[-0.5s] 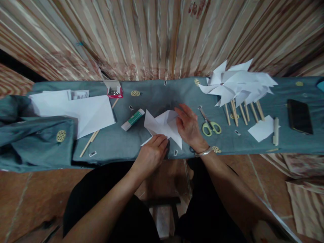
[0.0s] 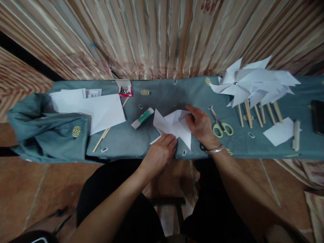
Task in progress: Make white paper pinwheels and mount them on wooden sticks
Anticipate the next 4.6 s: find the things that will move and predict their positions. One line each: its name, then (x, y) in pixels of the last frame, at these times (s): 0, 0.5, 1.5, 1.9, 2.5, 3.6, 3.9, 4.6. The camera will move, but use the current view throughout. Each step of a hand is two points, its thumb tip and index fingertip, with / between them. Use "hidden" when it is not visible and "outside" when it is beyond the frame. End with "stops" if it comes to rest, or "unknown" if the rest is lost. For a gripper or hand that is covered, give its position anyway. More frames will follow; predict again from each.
unmounted white paper pinwheel: (172, 128) (172, 128) (173, 128) (173, 129) (176, 130) (184, 131) stops
left hand: (176, 148)/(177, 141) (175, 147)/(178, 141) (173, 146)/(179, 140) (169, 145)/(178, 140) (172, 143)/(176, 139) (178, 138)/(185, 134) (176, 136)/(185, 131) (175, 135)/(184, 129)
right hand: (187, 116)/(184, 108) (189, 115)/(183, 109) (192, 115)/(186, 107) (187, 116)/(187, 110) (196, 123)/(193, 118) (212, 135)/(205, 130) (209, 143)/(201, 140) (198, 150)/(195, 139)

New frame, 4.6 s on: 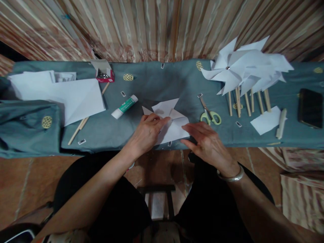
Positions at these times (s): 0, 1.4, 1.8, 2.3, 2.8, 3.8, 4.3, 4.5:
left hand: (159, 126)/(169, 119) (162, 129)/(169, 124) (163, 131)/(169, 125) (163, 133)/(169, 126) (163, 133)/(169, 128) stops
right hand: (182, 141)/(180, 129) (186, 129)/(184, 128) (183, 123)/(180, 120) (172, 121)/(170, 122) (169, 121)/(167, 123) (167, 120)/(166, 124) (167, 120)/(166, 124) (168, 121)/(166, 119)

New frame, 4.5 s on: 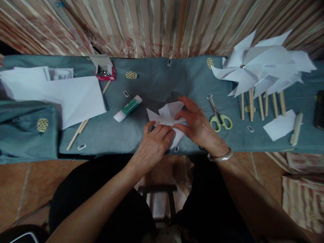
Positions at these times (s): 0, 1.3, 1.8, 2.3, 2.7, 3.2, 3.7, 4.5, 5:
left hand: (168, 138)/(176, 134) (171, 139)/(179, 135) (158, 126)/(160, 117) (166, 115)/(164, 114) (173, 120)/(173, 120) (174, 124)/(173, 123) (173, 132)/(177, 128) (173, 133)/(175, 130) (173, 133)/(174, 131)
right hand: (175, 125)/(174, 123) (175, 123)/(178, 96) (173, 123)/(178, 97) (172, 121)/(180, 97) (174, 120)/(179, 97) (174, 121)/(180, 97) (173, 122)/(180, 96) (180, 118)/(185, 97) (183, 136)/(176, 129)

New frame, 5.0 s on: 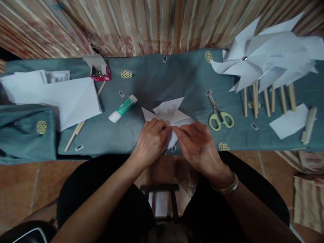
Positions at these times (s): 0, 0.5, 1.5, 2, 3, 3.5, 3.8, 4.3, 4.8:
left hand: (169, 132)/(171, 130) (170, 133)/(171, 129) (163, 129)/(167, 126) (164, 128)/(167, 126) (151, 113)/(147, 101) (159, 116)/(160, 116) (167, 122)/(168, 121) (170, 122)/(170, 123) (170, 123)/(170, 123)

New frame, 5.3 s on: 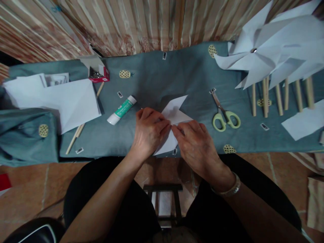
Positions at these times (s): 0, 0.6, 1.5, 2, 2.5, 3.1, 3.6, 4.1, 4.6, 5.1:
left hand: (171, 123)/(171, 124) (171, 123)/(171, 126) (170, 121)/(169, 124) (170, 122)/(170, 124) (170, 127)/(171, 126) (169, 128)/(171, 126) stops
right hand: (178, 136)/(173, 130) (178, 136)/(173, 129) (179, 137)/(174, 127) (179, 136)/(173, 129) (178, 135)/(173, 129) (178, 136)/(172, 127) (178, 137)/(171, 124) (178, 135)/(173, 130) (178, 133)/(173, 130) (176, 133)/(172, 126)

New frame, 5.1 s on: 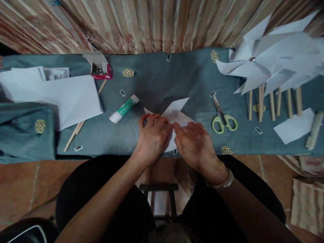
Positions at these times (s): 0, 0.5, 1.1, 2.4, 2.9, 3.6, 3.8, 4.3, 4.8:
left hand: (170, 130)/(174, 127) (170, 130)/(173, 128) (169, 130)/(173, 127) (168, 134)/(171, 129) (169, 135)/(173, 129) (166, 125)/(157, 103) (169, 123)/(165, 106) (170, 121)/(171, 105) (171, 120)/(173, 107)

